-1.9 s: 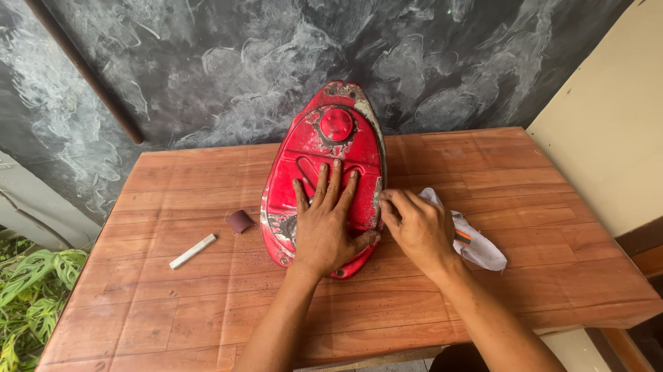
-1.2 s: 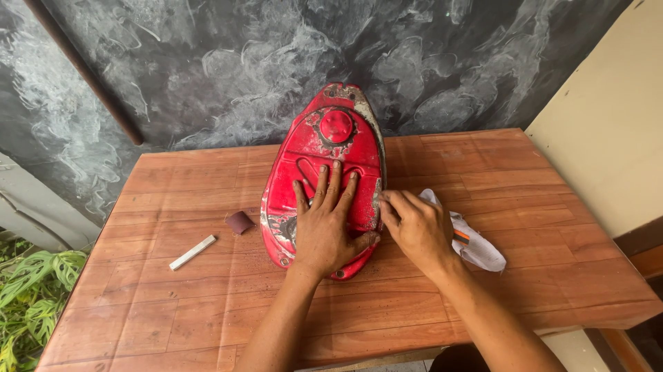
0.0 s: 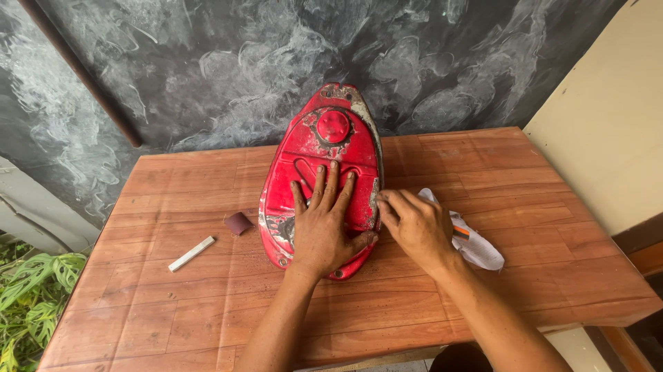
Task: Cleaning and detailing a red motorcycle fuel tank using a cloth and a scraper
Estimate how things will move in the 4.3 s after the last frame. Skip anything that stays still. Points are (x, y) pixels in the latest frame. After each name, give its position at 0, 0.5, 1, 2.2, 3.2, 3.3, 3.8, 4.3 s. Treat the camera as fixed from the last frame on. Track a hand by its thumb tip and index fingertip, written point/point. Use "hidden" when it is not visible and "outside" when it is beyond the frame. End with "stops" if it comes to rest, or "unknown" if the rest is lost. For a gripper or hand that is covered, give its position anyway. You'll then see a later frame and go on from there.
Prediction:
orange-handled scraper knife: (425, 218) (425, 229) (423, 231) (423, 227) (420, 237) (421, 231) stops
right hand: (381, 201)/(379, 199) (379, 213)/(380, 211) (380, 215)/(378, 214) (380, 208)/(379, 207) (373, 219)/(379, 227) (375, 213)/(377, 215) (377, 205)/(378, 205) (377, 206)/(376, 206)

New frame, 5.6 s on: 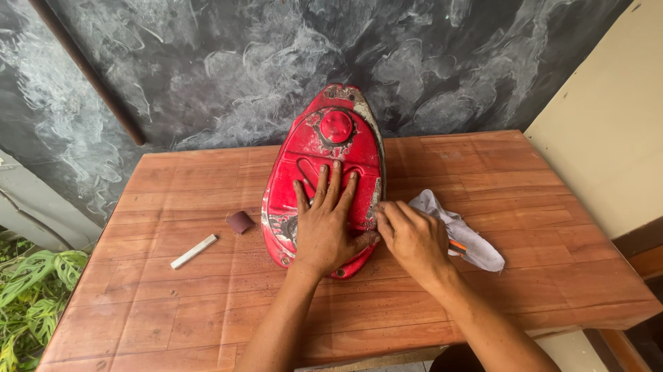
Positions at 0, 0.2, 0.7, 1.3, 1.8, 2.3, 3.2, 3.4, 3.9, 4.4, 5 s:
red motorcycle fuel tank: (324, 181) (324, 180) (324, 181) (324, 181) (324, 180) (326, 181) (334, 187) (332, 192) (323, 205) (316, 203) (306, 200)
orange-handled scraper knife: (422, 231) (421, 230) (422, 236) (423, 241) (423, 240) (428, 226) (433, 272) stops
left hand: (375, 240)/(356, 173) (376, 240)/(355, 173) (375, 240)/(356, 173) (374, 243)/(356, 173) (371, 246)/(357, 173) (376, 250)/(357, 173) (332, 201)/(285, 165) (330, 208)/(280, 170) (328, 240)/(267, 214) (322, 240)/(278, 218) (331, 242)/(323, 191)
right hand: (378, 213)/(379, 215) (378, 211)/(378, 212) (379, 219)/(378, 221) (379, 224)/(381, 226) (380, 226)/(381, 225) (399, 206)/(396, 202) (386, 203)/(379, 179) (350, 211)/(374, 188) (381, 244)/(366, 182) (366, 229)/(351, 186) (351, 216)/(349, 181)

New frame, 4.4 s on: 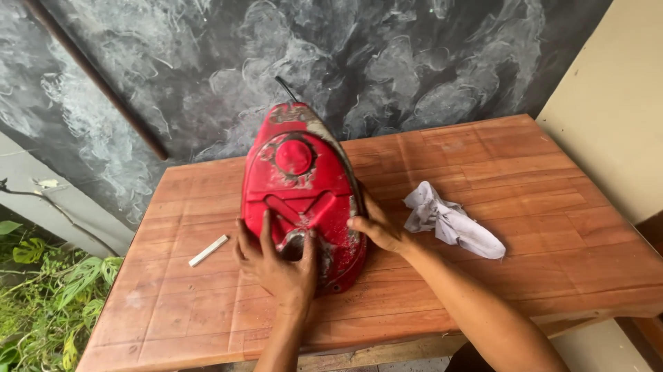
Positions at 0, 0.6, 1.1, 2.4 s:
white cloth: (453, 222) (453, 222) (431, 222) (333, 220)
left hand: (309, 233)/(267, 214) (318, 234)/(307, 187) (323, 239)/(311, 193) (311, 239)/(308, 193)
right hand: (349, 221)/(337, 182) (337, 210)/(338, 178) (439, 211)/(426, 205) (353, 238)/(331, 227)

